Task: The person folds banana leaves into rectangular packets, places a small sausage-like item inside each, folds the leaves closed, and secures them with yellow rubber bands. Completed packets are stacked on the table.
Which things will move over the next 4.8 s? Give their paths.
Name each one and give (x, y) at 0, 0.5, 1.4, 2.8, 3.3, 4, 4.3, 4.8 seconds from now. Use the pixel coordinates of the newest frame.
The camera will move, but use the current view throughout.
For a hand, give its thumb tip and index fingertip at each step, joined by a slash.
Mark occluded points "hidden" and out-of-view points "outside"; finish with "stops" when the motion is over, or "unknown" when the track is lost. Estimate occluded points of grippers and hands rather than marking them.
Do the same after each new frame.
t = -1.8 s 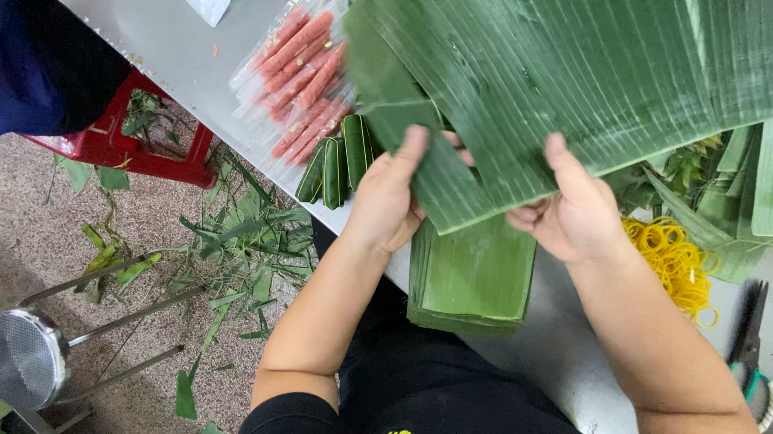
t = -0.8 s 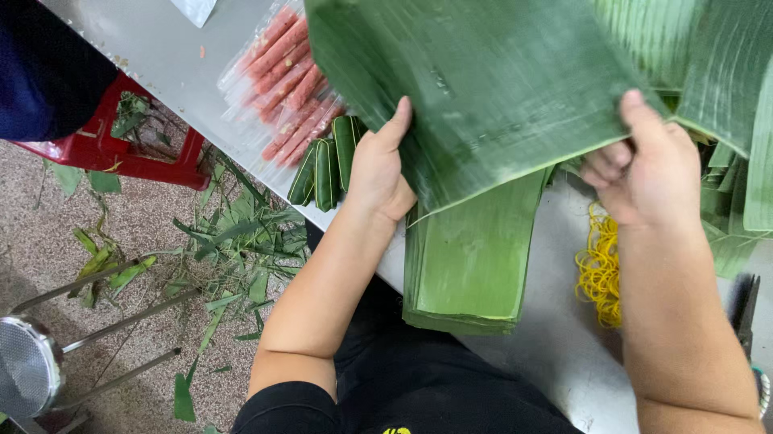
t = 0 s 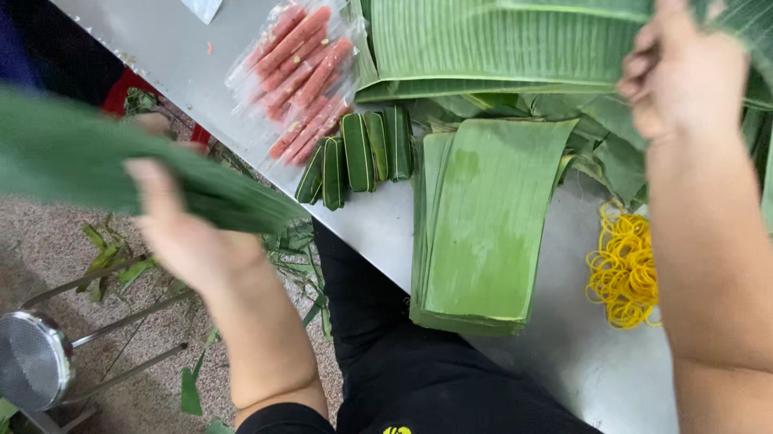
large banana leaf: (731, 24) (708, 57) stops
bunch of torn banana leaf strips: (133, 169) (541, 169) (475, 296) (485, 207) (490, 218) (488, 209) (489, 207) (486, 194)
left hand: (141, 172)/(148, 147) (486, 256)/(515, 239) (476, 277)/(498, 229) (336, 72)/(322, 63) (438, 231)/(460, 229) (473, 264)/(480, 238) (468, 253)/(472, 231) (475, 242)/(476, 223)
right hand: (676, 7)/(668, 38) (575, 169)/(575, 129) (516, 291)/(495, 270) (458, 279)/(453, 241) (513, 259)/(510, 264) (498, 271)/(496, 244) (496, 258)/(494, 233) (492, 244)/(492, 222)

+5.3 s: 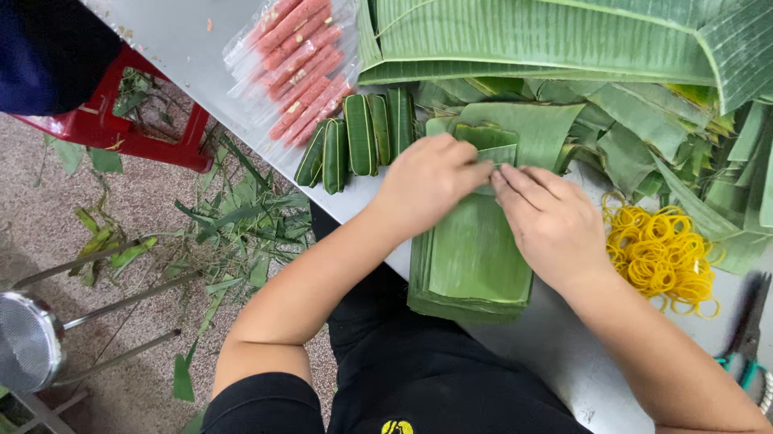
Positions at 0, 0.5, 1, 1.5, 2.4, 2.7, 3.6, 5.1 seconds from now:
bunch of torn banana leaf strips: (488, 163) (479, 220) (483, 211) (495, 206) hidden hidden hidden hidden
banana leaf wrapper: (489, 211) (502, 192) (504, 197) (510, 171) (506, 160) (500, 146) (488, 239) (510, 285)
left hand: (479, 191)/(489, 174) (445, 290)/(462, 269) (458, 270)/(481, 238) (480, 244)/(486, 215) (484, 189)/(484, 167) (477, 172)/(493, 130) (490, 276)/(484, 188) (485, 323)/(518, 238)
right hand: (505, 201)/(500, 179) (500, 253)/(499, 223) (512, 281)/(502, 233) (496, 254)/(506, 226) (507, 195)/(509, 170) (499, 181)/(513, 138) (475, 299)/(473, 241) (530, 261)/(504, 246)

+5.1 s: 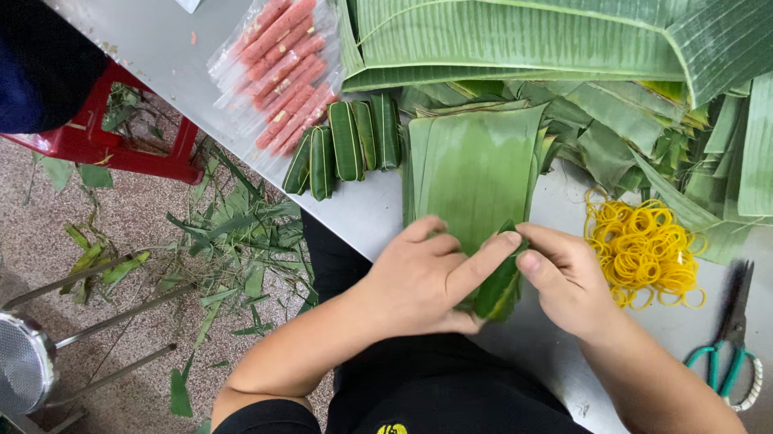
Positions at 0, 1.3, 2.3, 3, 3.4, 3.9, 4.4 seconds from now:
large banana leaf: (707, 34) (707, 34) (707, 34) (707, 34) (707, 34) (707, 34) outside
banana leaf wrapper: (500, 277) (495, 300) (450, 234) (456, 283) (478, 225) (463, 312) (350, 134)
yellow rubber band: hidden (514, 245) (441, 232) (483, 248) (465, 232) (476, 316) hidden
left hand: (478, 316)/(507, 230) (481, 372)/(500, 235) (445, 296)/(437, 176) (472, 325)/(429, 255) (484, 277)/(463, 170) (431, 365)/(483, 249) (363, 193)/(375, 132)
right hand: (519, 253)/(494, 240) (528, 274)/(530, 266) (460, 289)/(463, 285) (487, 255)/(478, 208) (499, 277)/(483, 229) (517, 263)/(496, 265) (650, 71)/(655, 13)

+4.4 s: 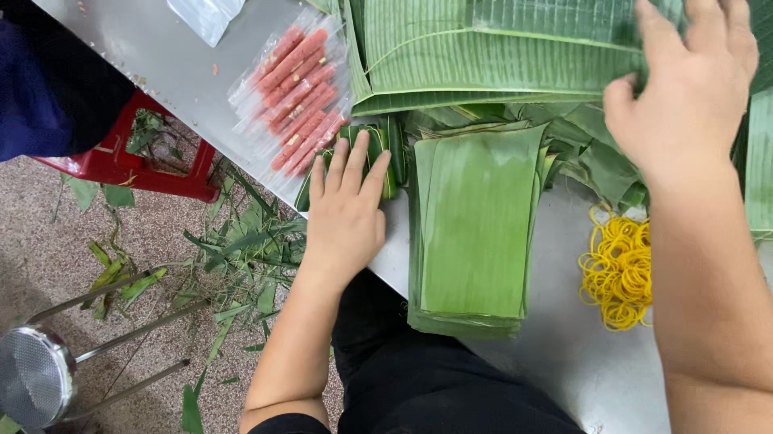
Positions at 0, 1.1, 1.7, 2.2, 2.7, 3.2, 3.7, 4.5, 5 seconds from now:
large banana leaf: (640, 24) hidden (557, 29) (580, 67) stops
banana leaf wrapper: (360, 151) hidden hidden (398, 153) stops
bunch of wide banana leaf pieces: hidden (331, 162) (417, 182) (125, 235) (531, 243) (476, 297) (495, 267) (485, 218) (487, 220)
pink sausage in plastic wrap: hidden hidden hidden hidden hidden hidden hidden (429, 179) (489, 258)
left hand: (371, 207)/(383, 149) (304, 174)/(290, 138) (404, 202)/(401, 171) (246, 304)/(265, 318) (512, 291)/(527, 272) (485, 264)/(496, 250) (481, 287)/(478, 266) (440, 217)/(439, 181) (455, 254)/(439, 265)
right hand: (648, 90)/(651, 36) (687, 81)/(659, 83) (485, 98)/(462, 101) (644, 134)/(635, 115) (564, 219)/(569, 197) (498, 330)/(490, 276) (523, 265)/(515, 245) (486, 280)/(480, 232) (523, 263)/(538, 279)

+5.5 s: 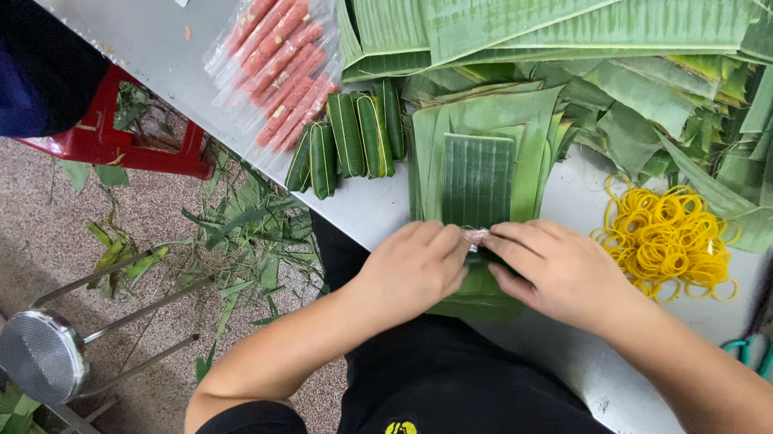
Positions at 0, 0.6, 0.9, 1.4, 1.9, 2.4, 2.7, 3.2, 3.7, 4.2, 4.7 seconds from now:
bunch of wide banana leaf pieces: (477, 193) (477, 175) (475, 168) (472, 148) (472, 210) (491, 208) hidden hidden hidden hidden hidden
banana leaf wrapper: (522, 181) (522, 181) (522, 181) (482, 199) (487, 176) (492, 169) (487, 167) (486, 155) (481, 133) (471, 225) (499, 246)
left hand: (459, 270)/(462, 240) (470, 212)/(469, 191) (458, 206)/(462, 183) (437, 290)/(465, 258) (440, 270)/(459, 252) (470, 221)/(481, 182) (477, 218)/(471, 199) (480, 204)/(484, 173) (467, 163)/(475, 121) (496, 253)/(486, 203) (492, 295)/(494, 182)
right hand: (496, 270)/(489, 239) (492, 215)/(493, 192) (490, 204)/(487, 176) (488, 180)/(486, 147) (490, 296)/(489, 221) (489, 246)/(491, 215) (495, 226)/(496, 199) (493, 204)/(499, 173) (491, 170)/(495, 127) (501, 222)/(492, 183) (485, 299)/(484, 229)

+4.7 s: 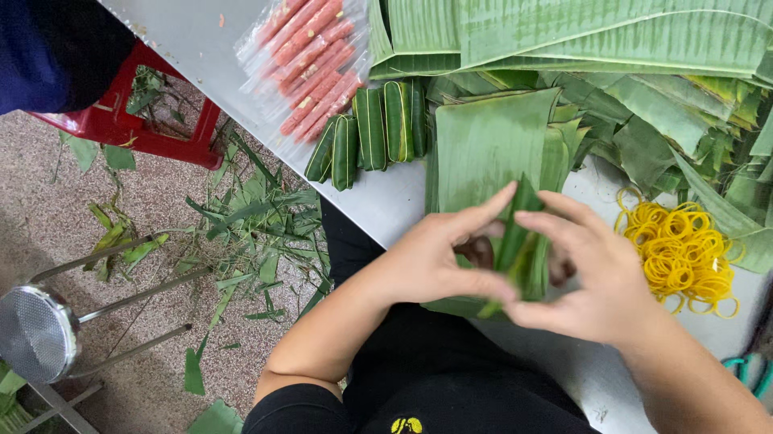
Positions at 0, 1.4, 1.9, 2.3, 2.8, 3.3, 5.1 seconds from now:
banana leaf wrapper: (516, 247) (525, 280) (537, 289) (526, 284) (522, 292) (486, 240) (355, 134)
yellow rubber band: hidden hidden hidden hidden (548, 230) (477, 237) (360, 130)
left hand: (509, 294)/(514, 184) (493, 323)/(534, 247) (528, 329)/(549, 240) (518, 331)/(523, 226) (496, 336)/(516, 229) (470, 274)/(504, 190) (361, 189)/(370, 131)
right hand: (499, 299)/(503, 229) (547, 253)/(525, 237) (576, 247)/(547, 234) (620, 197)/(628, 201) (567, 246)/(546, 243) (495, 298)/(494, 275) unknown

